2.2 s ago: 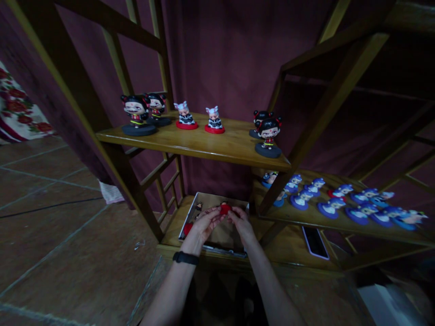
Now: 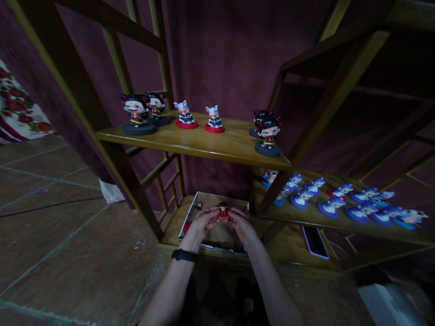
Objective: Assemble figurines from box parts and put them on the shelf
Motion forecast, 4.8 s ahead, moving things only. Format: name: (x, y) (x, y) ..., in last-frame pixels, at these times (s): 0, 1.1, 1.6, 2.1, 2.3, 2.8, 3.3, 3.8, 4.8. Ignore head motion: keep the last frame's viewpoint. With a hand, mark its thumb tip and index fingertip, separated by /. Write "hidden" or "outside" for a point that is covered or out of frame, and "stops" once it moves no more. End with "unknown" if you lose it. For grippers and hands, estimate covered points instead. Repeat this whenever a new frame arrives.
small black-haired figurine with red base: (224, 211) (224, 214) (224, 213) (221, 212) (221, 212) (219, 211) (223, 212) (224, 222) (229, 221)
left hand: (220, 212)/(220, 209) (223, 214)/(220, 209) (220, 213)/(220, 209) (218, 211)/(217, 209) (217, 211)/(217, 209) (217, 212)/(215, 210) (221, 215)/(220, 209) (227, 225)/(225, 218) (225, 222)/(225, 217)
right hand: (230, 213)/(229, 209) (229, 212)/(228, 210) (229, 213)/(228, 210) (228, 214)/(227, 210) (228, 214)/(227, 210) (228, 213)/(228, 209) (229, 214)/(229, 211) (225, 224)/(226, 220) (234, 223)/(233, 219)

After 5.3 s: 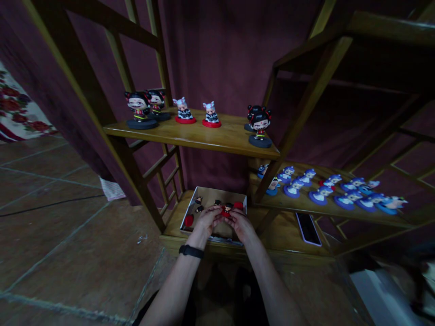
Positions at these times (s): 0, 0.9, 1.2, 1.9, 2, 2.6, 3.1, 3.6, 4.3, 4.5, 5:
right hand: (230, 212)/(230, 210) (231, 212)/(232, 206) (230, 212)/(230, 206) stops

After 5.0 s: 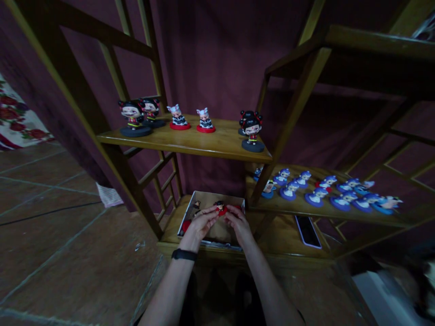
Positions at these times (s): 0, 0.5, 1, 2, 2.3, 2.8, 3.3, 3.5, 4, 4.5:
small black-haired figurine with red base: (221, 208) (221, 215) (223, 249) (224, 267) (222, 261) (225, 264) (227, 262) (224, 261) stops
left hand: (218, 214)/(218, 207) (219, 220)/(219, 213) (220, 254)/(220, 246) (221, 268)/(218, 264) (217, 264)/(215, 261) (218, 263)/(217, 259) stops
right hand: (228, 213)/(228, 207) (227, 220)/(227, 214) (233, 258)/(230, 249) (234, 277)/(233, 262) (235, 271)/(233, 261) stops

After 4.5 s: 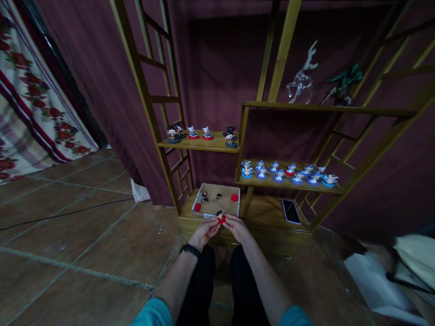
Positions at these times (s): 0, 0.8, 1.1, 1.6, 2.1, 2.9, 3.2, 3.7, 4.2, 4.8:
small black-haired figurine with red base: (220, 217) (224, 218) (224, 219) (225, 221) (227, 222) (228, 223) (227, 224) (222, 222) stops
left hand: (219, 221)/(218, 219) (224, 223)/(224, 216) (226, 227)/(225, 216) (223, 227)/(223, 217) (222, 227)/(224, 216) (221, 228)/(225, 217) (222, 227)/(225, 217) (223, 227)/(223, 219) (224, 226)/(224, 222) (223, 222)/(222, 219)

